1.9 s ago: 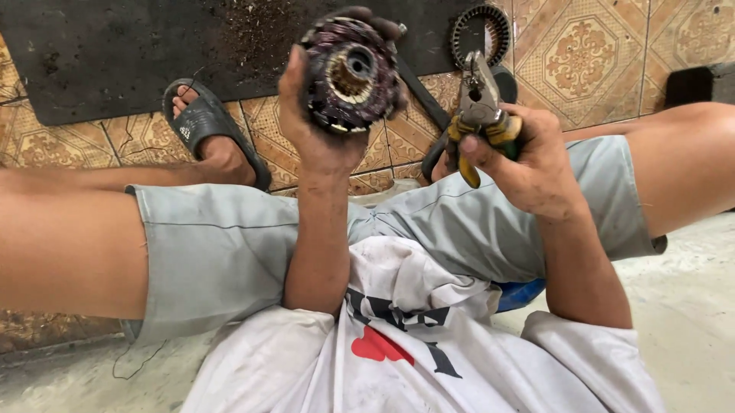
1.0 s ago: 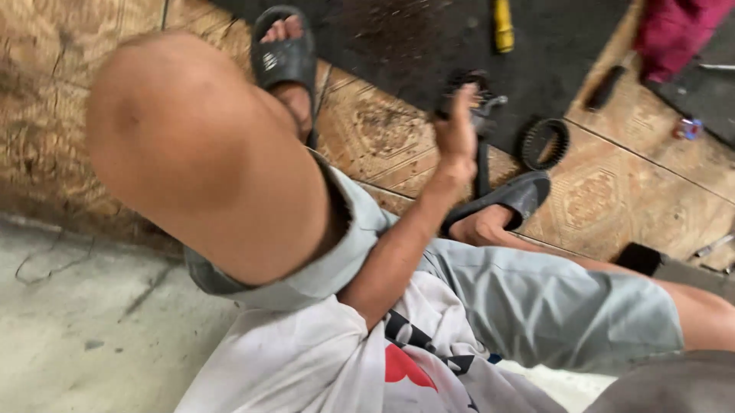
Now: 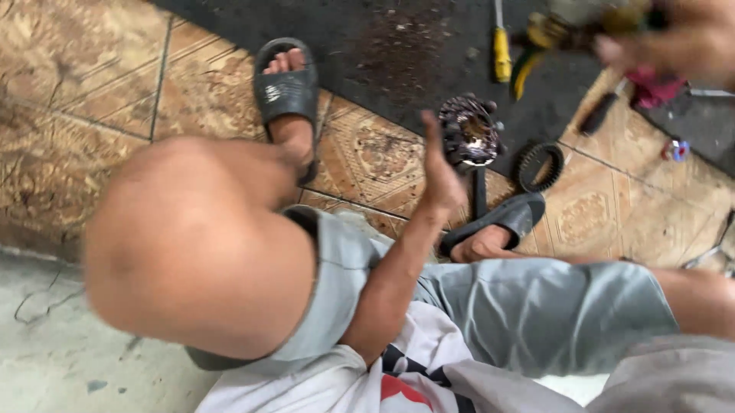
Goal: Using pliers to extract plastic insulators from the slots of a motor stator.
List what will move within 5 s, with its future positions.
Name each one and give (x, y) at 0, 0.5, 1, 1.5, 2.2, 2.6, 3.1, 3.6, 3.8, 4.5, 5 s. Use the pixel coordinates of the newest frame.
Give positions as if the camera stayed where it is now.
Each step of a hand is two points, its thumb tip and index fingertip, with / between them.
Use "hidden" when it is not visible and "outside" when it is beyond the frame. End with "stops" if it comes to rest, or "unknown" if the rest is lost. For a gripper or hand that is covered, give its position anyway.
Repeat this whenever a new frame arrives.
round motor stator with copper windings: (469, 132) (611, 222) (678, 267) (656, 254) (598, 205) (606, 215) (627, 221) (646, 227) (644, 226) (643, 235) (664, 260)
pliers with yellow and green handles: hidden (600, 263) (603, 294) (622, 308) (639, 236) (657, 220) (655, 233) (636, 252) (661, 247) (679, 252) (670, 260)
left hand: (425, 114)/(462, 98) (578, 239)/(630, 157) (663, 315)/(705, 225) (652, 283)/(672, 206) (571, 168)/(637, 157) (589, 173)/(652, 173) (618, 191)/(658, 173) (638, 218)/(673, 171) (635, 216)/(672, 174) (655, 234)/(675, 192) (676, 257)/(699, 220)

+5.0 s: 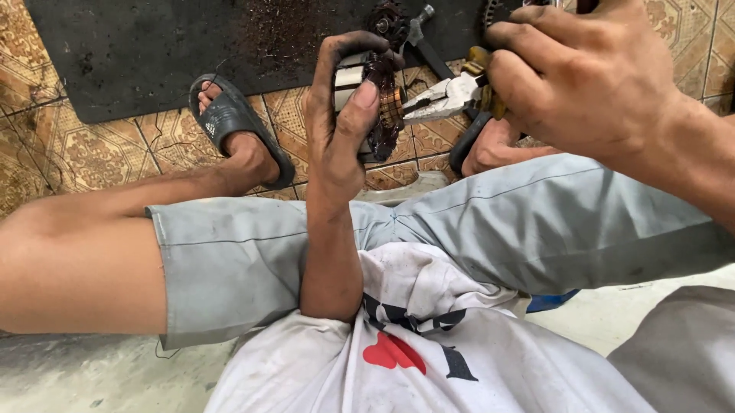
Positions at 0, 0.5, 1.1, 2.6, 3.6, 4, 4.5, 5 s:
round motor stator with copper windings: (370, 106) (352, 90) (357, 105) (365, 94) (352, 91) (359, 99) (345, 100) (337, 99)
pliers with yellow and green handles: (480, 85) (483, 36) (445, 47) (470, 30) (466, 136) (467, 139) (454, 143) (442, 144)
left hand: (369, 97)/(381, 41) (310, 89)/(341, 12) (342, 155)/(343, 42) (287, 85)/(346, 36) (329, 116)/(322, 31) (359, 132)/(349, 37) (330, 130)/(328, 33) (271, 98)/(293, 48)
right hand: (493, 76)/(511, 60) (446, 93)/(458, 38) (412, 118)/(437, 25) (453, 64)/(455, 26) (481, 172)/(483, 151) (486, 174)/(493, 159) (446, 167)/(479, 149) (423, 169)/(448, 154)

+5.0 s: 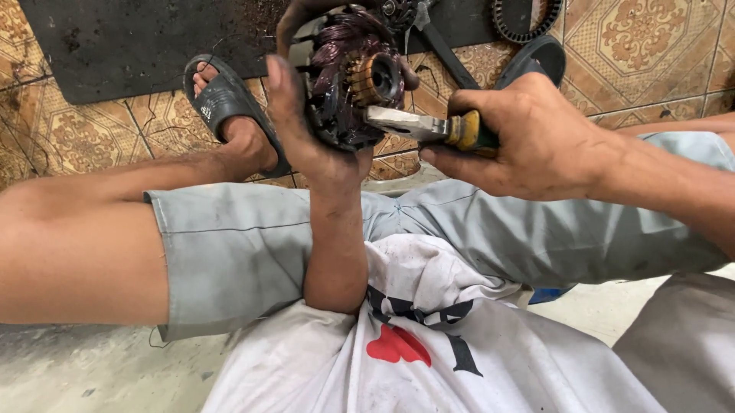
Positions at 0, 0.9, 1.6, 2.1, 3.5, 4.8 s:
round motor stator with copper windings: (349, 80) (332, 65) (350, 64) (358, 70) (348, 69) (367, 82)
pliers with yellow and green handles: (457, 132) (510, 80) (483, 92) (481, 106) (464, 111) outside
left hand: (278, 77)/(303, 23) (254, 58)/(312, 13) (281, 78)/(279, 24) (317, 81)/(304, 18) (282, 55)/(318, 3) (309, 72)/(358, 36)
right hand: (437, 158)/(463, 142) (488, 119)/(496, 75) (479, 125)/(506, 101) (481, 142)/(507, 128) (435, 130)/(455, 126) outside

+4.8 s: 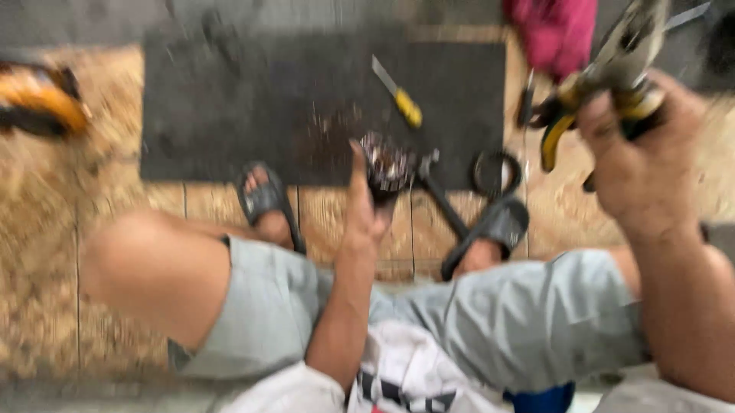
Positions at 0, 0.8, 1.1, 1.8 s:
round motor stator with copper windings: (387, 166) (383, 74) (403, 52) (414, 94)
pliers with yellow and green handles: (609, 86) (687, 53) (677, 57) (583, 68)
left hand: (354, 150)/(383, 139) (437, 33)/(376, 38) (444, 49)/(402, 15) (444, 135)/(400, 58)
right hand: (593, 99)/(591, 95) (691, 23)/(655, 60) (693, 35)/(658, 33) (547, 94)/(544, 60)

